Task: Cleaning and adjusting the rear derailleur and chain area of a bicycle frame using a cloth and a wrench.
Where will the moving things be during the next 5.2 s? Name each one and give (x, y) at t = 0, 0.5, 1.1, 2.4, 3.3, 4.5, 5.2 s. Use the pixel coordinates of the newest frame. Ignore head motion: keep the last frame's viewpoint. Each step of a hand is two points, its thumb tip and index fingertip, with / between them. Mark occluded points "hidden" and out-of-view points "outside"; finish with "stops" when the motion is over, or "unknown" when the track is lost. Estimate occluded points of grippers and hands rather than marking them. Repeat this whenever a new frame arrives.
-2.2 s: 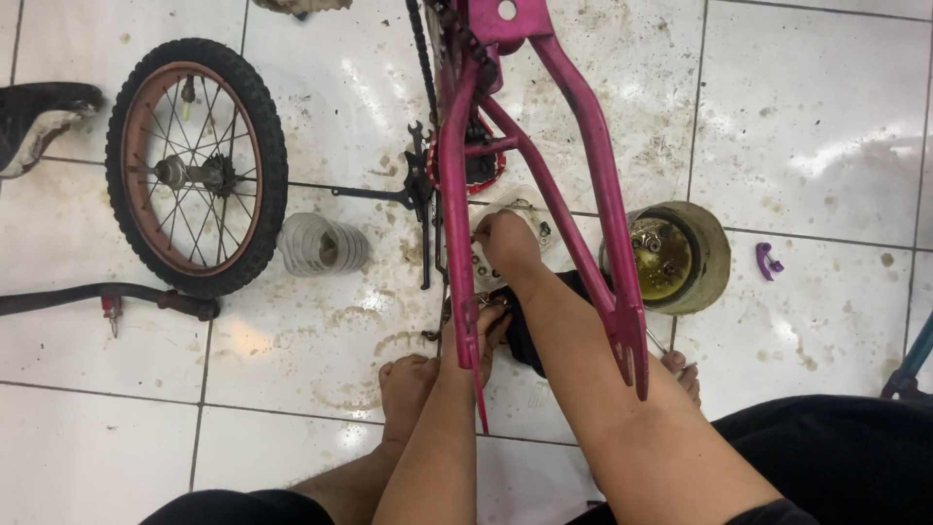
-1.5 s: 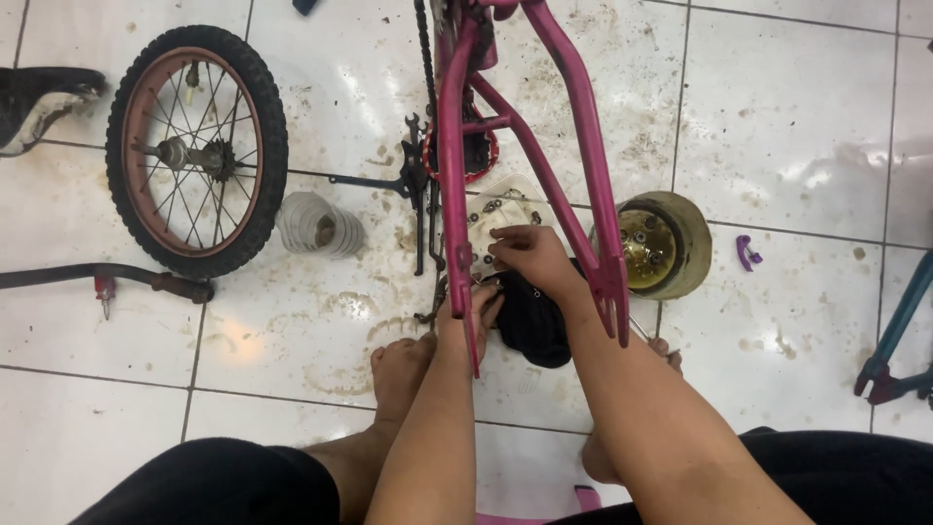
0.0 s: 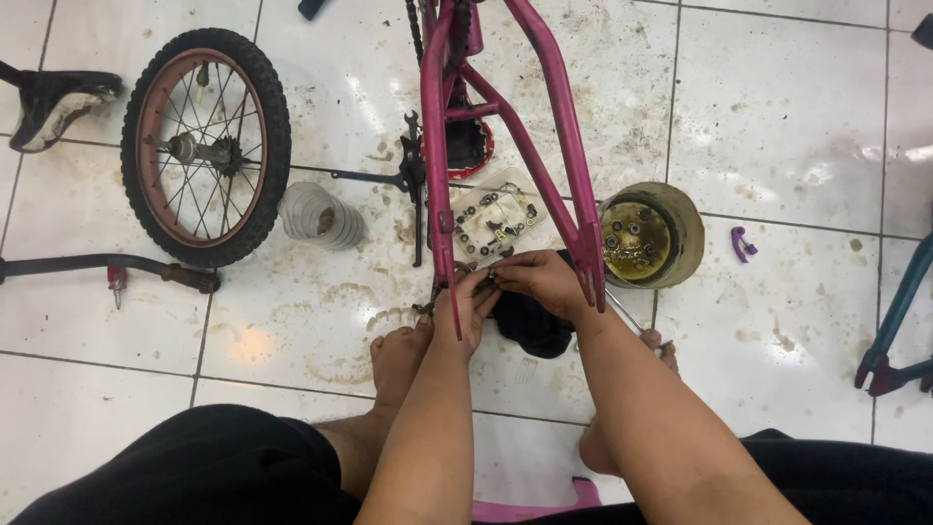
left hand: (491, 265)/(475, 261) (489, 268)/(473, 260) (492, 276)/(469, 261) (484, 266)/(480, 265) (468, 271)/(466, 278) (470, 288)/(474, 273) (473, 292)/(468, 277)
right hand: (498, 273)/(497, 264) (494, 282)/(494, 268) (492, 275)/(492, 263) (488, 290)/(487, 273) (480, 291)/(481, 270) stops

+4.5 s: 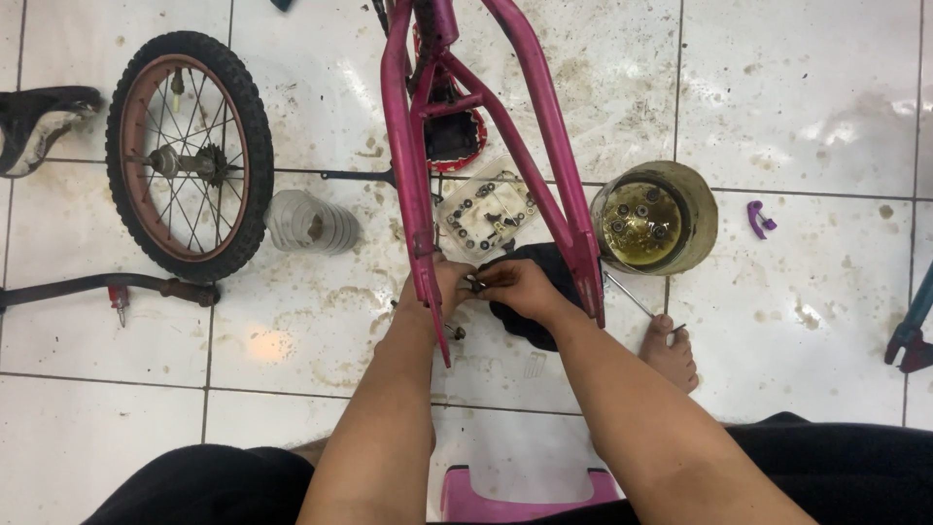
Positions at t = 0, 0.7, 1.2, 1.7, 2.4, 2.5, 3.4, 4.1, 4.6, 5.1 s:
right hand: (476, 298)/(476, 276) (476, 296)/(475, 274) (475, 297)/(477, 277) (473, 298)/(478, 279) (477, 298)/(476, 271) (479, 278)/(474, 269) (477, 280)/(474, 276) stops

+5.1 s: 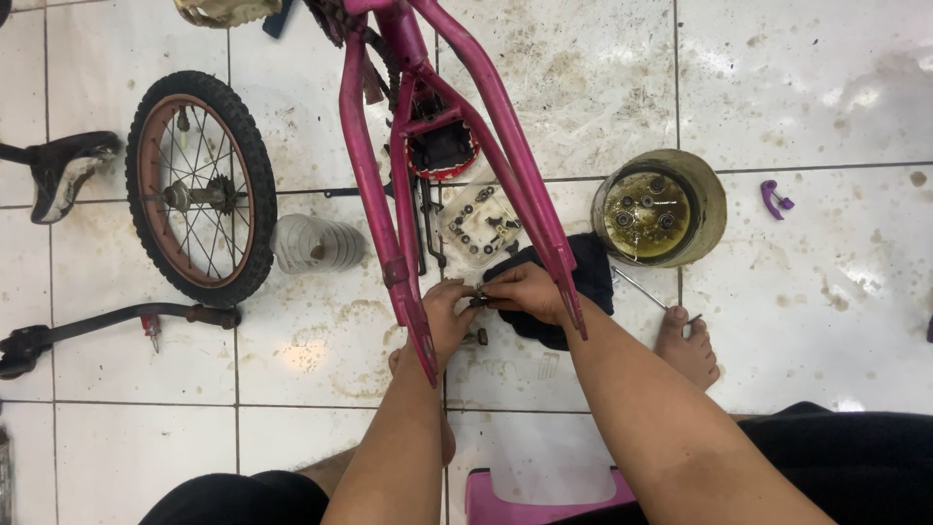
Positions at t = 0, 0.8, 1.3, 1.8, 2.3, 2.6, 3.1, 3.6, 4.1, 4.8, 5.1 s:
small metal washer: hidden hidden hidden (471, 251) (471, 246) (470, 249) (468, 247) (462, 254) (469, 286) stops
right hand: (480, 293)/(482, 287) (480, 294)/(481, 288) (478, 293)/(480, 288) (485, 223)/(485, 218) (479, 256)/(476, 245) (482, 254)/(479, 249) (474, 253)/(474, 249) (470, 256)/(473, 254) (476, 286)/(475, 278) stops

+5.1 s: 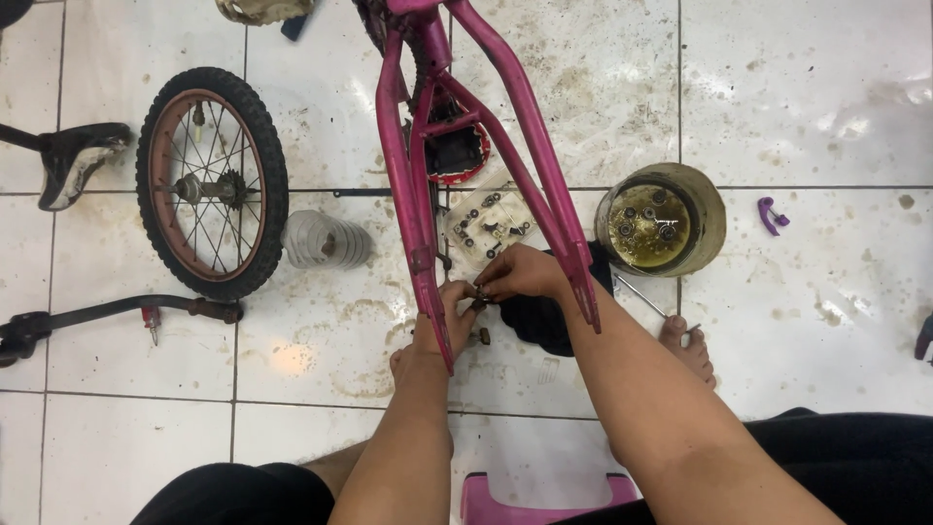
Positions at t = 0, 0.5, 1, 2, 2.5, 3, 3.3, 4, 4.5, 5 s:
small metal washer: hidden hidden hidden hidden hidden hidden (493, 240) (495, 238) (468, 235) (483, 276)
right hand: (484, 294)/(479, 282) (482, 282)/(477, 270) (484, 283)/(486, 275) (482, 289)/(478, 279) (492, 232)/(491, 223) (500, 233)/(493, 219) (495, 246)/(491, 236) (497, 234)/(494, 231) (479, 239)/(472, 234) (489, 278)/(482, 269)

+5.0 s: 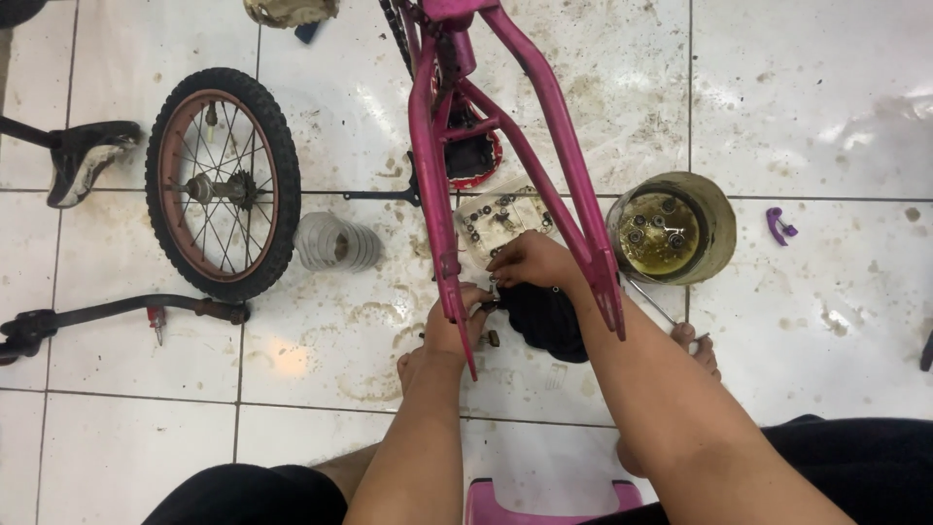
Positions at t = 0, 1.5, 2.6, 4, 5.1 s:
small metal nut: (554, 289) (554, 289) (554, 289) (562, 289) (499, 298)
right hand: (499, 278)/(491, 269) (500, 299)/(493, 278) (537, 259)/(540, 245) (555, 291)/(552, 285) (500, 291)/(494, 281)

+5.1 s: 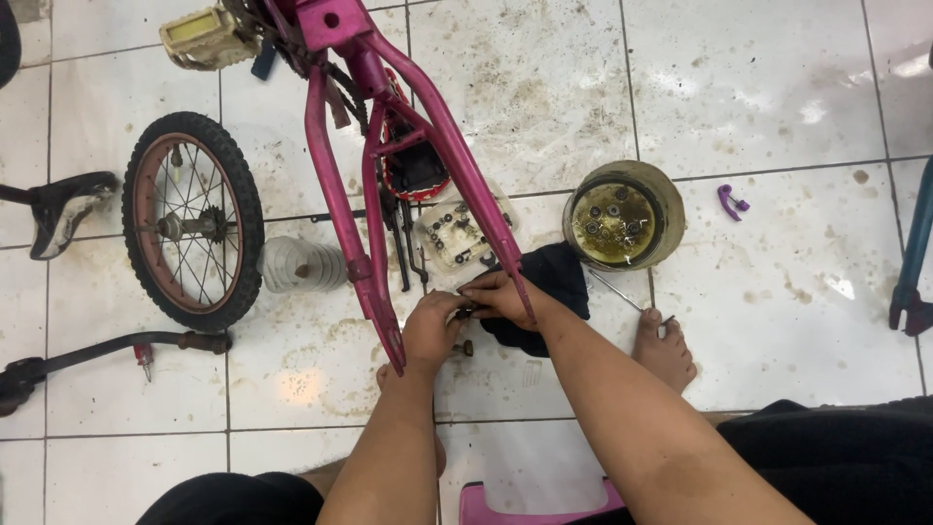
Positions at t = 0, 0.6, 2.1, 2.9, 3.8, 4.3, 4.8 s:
right hand: (464, 295)/(461, 286) (465, 296)/(467, 293) (473, 258)/(474, 297) stops

